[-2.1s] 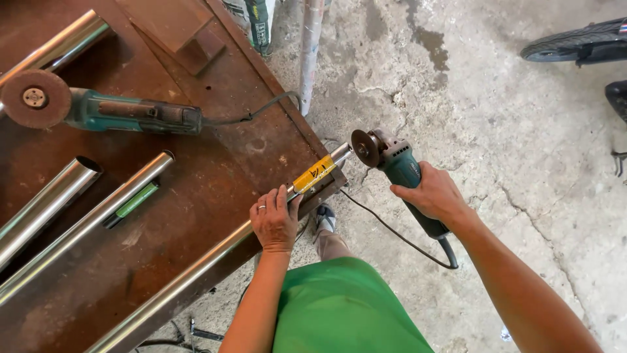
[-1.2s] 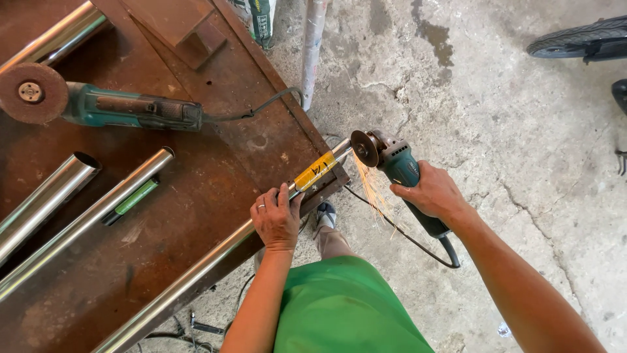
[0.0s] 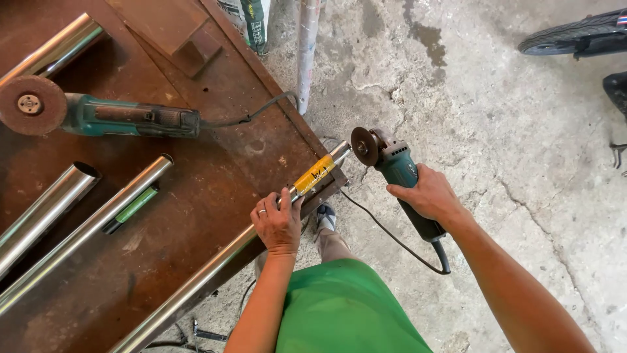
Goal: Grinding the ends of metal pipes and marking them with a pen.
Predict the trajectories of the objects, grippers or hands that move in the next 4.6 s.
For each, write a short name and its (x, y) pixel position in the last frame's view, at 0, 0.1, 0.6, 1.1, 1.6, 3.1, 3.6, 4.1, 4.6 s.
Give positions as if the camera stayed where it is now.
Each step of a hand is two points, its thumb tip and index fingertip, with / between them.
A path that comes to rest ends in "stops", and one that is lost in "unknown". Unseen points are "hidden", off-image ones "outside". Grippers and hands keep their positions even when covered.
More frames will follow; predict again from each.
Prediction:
teal angle grinder with thin cutting disc: (400, 171) (400, 171) (397, 172) (396, 169) (396, 169) (400, 143) (398, 141) (395, 144) (394, 150)
long steel pipe with yellow label: (233, 248) (233, 249) (232, 250) (232, 250) (235, 249) (208, 259) (200, 264) (199, 265) (203, 262)
right hand: (385, 190)/(410, 184) (384, 191)/(408, 185) (382, 191)/(407, 185) (380, 190)/(406, 182) (380, 189)/(406, 182) (397, 164)/(409, 143) (395, 163)/(407, 140) (387, 166)/(404, 146) (383, 171)/(405, 155)

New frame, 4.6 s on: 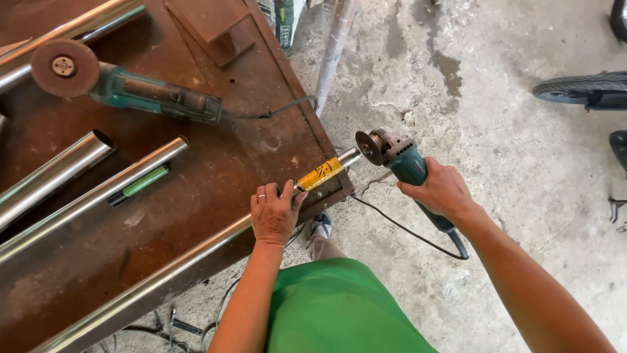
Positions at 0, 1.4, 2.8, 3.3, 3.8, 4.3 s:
teal angle grinder with thin cutting disc: (408, 167) (401, 172) (408, 171) (405, 179) (416, 181) (429, 194)
long steel pipe with yellow label: (204, 249) (216, 239) (211, 242) (222, 236) (226, 228) (222, 220)
left hand: (308, 193)/(292, 183) (308, 191)/(290, 181) (309, 191)/(290, 181) (309, 190)/(291, 181) (307, 189)/(289, 179) (305, 191)/(282, 170)
right hand: (394, 187)/(418, 173) (380, 186)/(410, 181) (393, 191)/(418, 179) (384, 192)/(415, 189) (396, 196)/(422, 194) (412, 208)/(433, 207)

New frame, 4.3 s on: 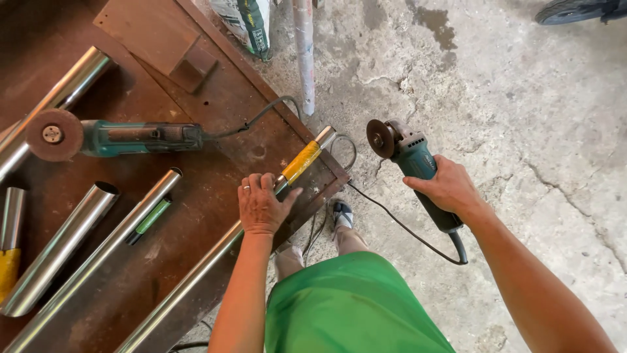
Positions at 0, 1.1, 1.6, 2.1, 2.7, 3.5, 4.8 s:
teal angle grinder with thin cutting disc: (416, 165) (398, 146) (397, 145) (397, 145) (396, 141) (396, 144) (396, 150)
long steel pipe with yellow label: (228, 240) (196, 263) stops
right hand: (402, 183)/(425, 176) (392, 167)/(405, 146) (392, 167)/(403, 145) (394, 165)/(405, 143) (390, 166)/(407, 144) (390, 169)/(408, 146) (386, 171)/(406, 153)

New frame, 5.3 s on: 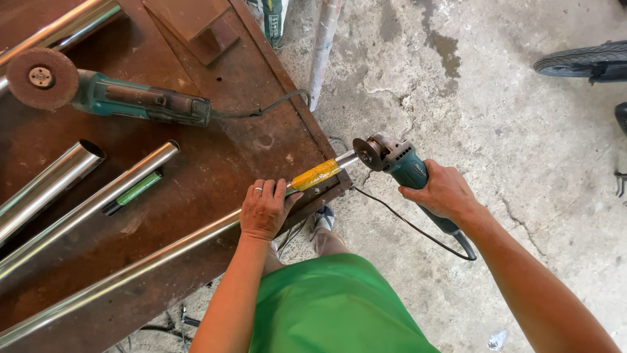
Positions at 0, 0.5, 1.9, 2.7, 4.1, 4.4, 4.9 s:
teal angle grinder with thin cutting disc: (408, 172) (407, 172) (405, 181) (402, 182) (398, 184) stops
long steel pipe with yellow label: (180, 248) (182, 249) (213, 234) (218, 231) (227, 224) (226, 225) (222, 228)
right hand: (394, 190)/(416, 176) (391, 191)/(416, 179) (385, 195)/(414, 191) (383, 198)/(411, 193) (378, 199)/(405, 199) (378, 197)/(404, 197) (375, 194)/(402, 195)

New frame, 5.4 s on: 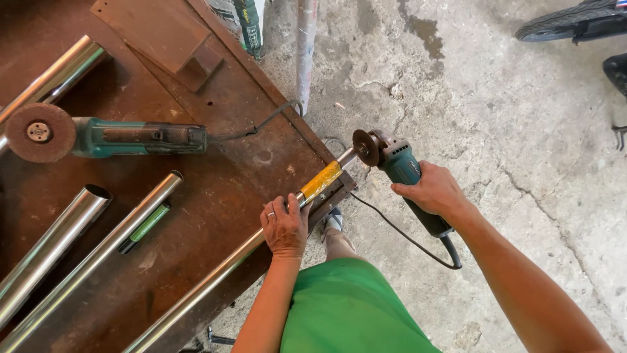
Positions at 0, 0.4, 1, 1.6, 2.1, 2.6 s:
teal angle grinder with thin cutting disc: (403, 171) (412, 158) (408, 146) (406, 145) (408, 153) (422, 153)
long steel pipe with yellow label: (242, 252) (228, 259) (199, 277) (200, 277) (201, 282) (218, 268)
right hand: (387, 189)/(412, 183) (399, 180)/(422, 167) (405, 170)/(419, 147) (402, 168)/(415, 146) (404, 175)/(418, 154) (407, 175)/(426, 163)

